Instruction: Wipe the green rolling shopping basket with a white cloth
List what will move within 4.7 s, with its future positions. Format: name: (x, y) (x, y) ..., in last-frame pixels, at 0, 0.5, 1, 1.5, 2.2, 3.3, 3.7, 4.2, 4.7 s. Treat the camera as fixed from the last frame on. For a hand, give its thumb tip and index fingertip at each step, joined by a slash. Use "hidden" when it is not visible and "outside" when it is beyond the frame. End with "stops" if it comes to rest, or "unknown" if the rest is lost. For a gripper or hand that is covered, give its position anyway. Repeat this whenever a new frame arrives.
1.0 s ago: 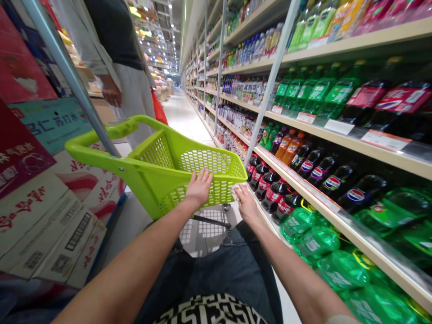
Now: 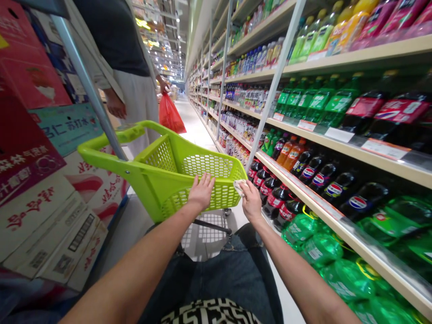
white cloth: (239, 186) (236, 190) (215, 207) (209, 193) (216, 205) (218, 205) (225, 185) (225, 184) (229, 186)
left hand: (207, 195)/(214, 179) (208, 195)/(214, 180) (193, 196)/(202, 180) (187, 197)/(195, 179) (188, 199)/(196, 179) (187, 198)/(196, 179) (189, 197)/(196, 178) (192, 199)/(197, 179) (194, 202)/(199, 181)
right hand: (245, 198)/(238, 189) (240, 199)/(233, 191) (221, 205)/(212, 199) (216, 199)/(208, 192) (221, 205)/(213, 199) (225, 203)/(217, 198) (231, 191)/(225, 181) (232, 190)/(225, 180) (235, 193)/(228, 183)

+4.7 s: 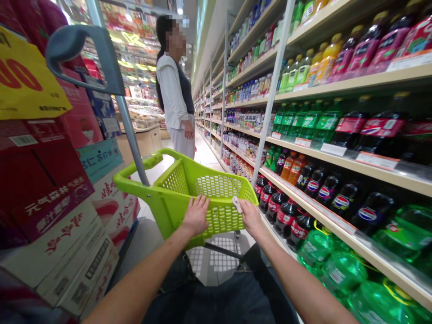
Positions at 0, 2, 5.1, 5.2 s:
green rolling shopping basket: (197, 195) (237, 189) (248, 214) (250, 215)
white cloth: (237, 203) (282, 219) (251, 216) (273, 227)
left hand: (206, 220)/(209, 200) (242, 207)/(245, 207) (246, 190)/(246, 176) (239, 200)/(240, 189)
right hand: (243, 210)/(236, 200) (288, 224)/(282, 216) (263, 229)/(252, 213) (285, 239)/(272, 222)

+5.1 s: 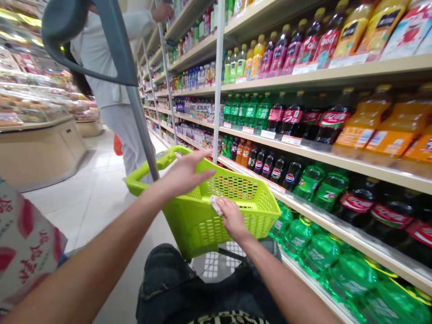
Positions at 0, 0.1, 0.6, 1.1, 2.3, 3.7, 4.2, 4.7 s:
green rolling shopping basket: (213, 203) (215, 204) (214, 201) (207, 199) (196, 195) (195, 193) (192, 193) (178, 197)
white cloth: (216, 204) (235, 208) (249, 207) (246, 203) (240, 196) (242, 202) (229, 195) (201, 215)
left hand: (207, 183)/(205, 170) (202, 194)/(201, 183) (194, 202)/(190, 200) (187, 199)/(183, 196) (178, 195)/(176, 193) (178, 194)/(177, 192) (176, 194)/(174, 191) (154, 199)/(150, 196)
right hand: (228, 213)/(216, 202) (245, 214)/(234, 204) (259, 215)/(250, 205) (254, 211)/(246, 201) (244, 204)/(237, 194) (248, 208)/(242, 200) (236, 203)/(229, 195) (208, 216)/(198, 211)

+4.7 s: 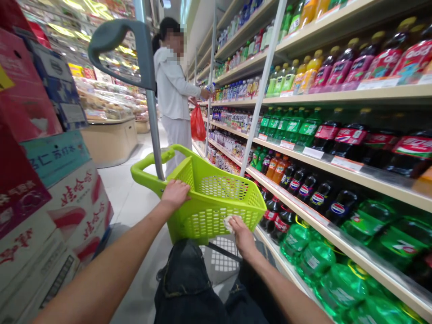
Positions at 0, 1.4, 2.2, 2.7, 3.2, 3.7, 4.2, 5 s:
green rolling shopping basket: (208, 198) (195, 201) (197, 200) (202, 201) (202, 201) (205, 204) (209, 211) (200, 210)
white cloth: (229, 223) (137, 225) (167, 196) (167, 188) (95, 157) (131, 179) (143, 146) (164, 194)
left hand: (190, 195)/(187, 192) (106, 199)/(124, 185) (129, 194)/(126, 188) (173, 189)/(173, 186) (101, 160)/(101, 155) (133, 181)/(136, 174) (146, 157)/(159, 144) (166, 198)/(173, 191)
right hand: (236, 226)/(226, 217) (139, 239)/(126, 238) (174, 201)/(164, 194) (176, 201)/(169, 186) (229, 165)/(228, 164) (210, 208)/(207, 203) (212, 210)/(208, 205) (205, 232)/(195, 220)

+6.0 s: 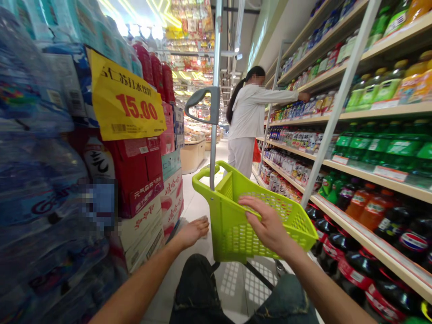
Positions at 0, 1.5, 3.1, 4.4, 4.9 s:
green rolling shopping basket: (251, 216) (263, 216) (264, 216) (257, 213) (258, 212)
white cloth: (205, 229) (223, 214) (234, 200) (318, 237) (305, 260)
left hand: (210, 224)/(215, 223) (218, 233)/(226, 231) (227, 209)/(233, 197) (238, 218)/(244, 206) (238, 221)/(244, 206)
right hand: (253, 229)/(247, 218) (271, 232)/(265, 221) (238, 206)/(235, 194) (322, 247)/(311, 230) (321, 276)/(306, 256)

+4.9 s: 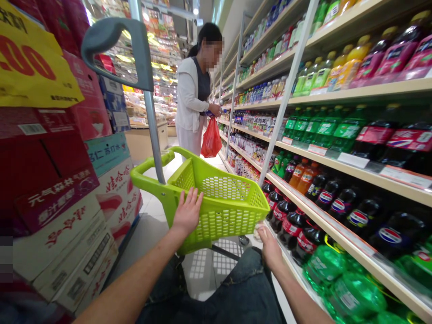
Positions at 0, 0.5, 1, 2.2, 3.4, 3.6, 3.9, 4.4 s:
white cloth: (259, 231) (251, 234) (235, 220) (203, 212) (167, 210) (171, 192) (203, 200) (219, 205)
right hand: (270, 241)/(259, 228) (260, 242)/(250, 227) (245, 232)/(235, 217) (214, 220)/(202, 211) (178, 214)/(165, 207) (185, 195)/(175, 185) (212, 205)/(202, 193) (231, 212)/(221, 202)

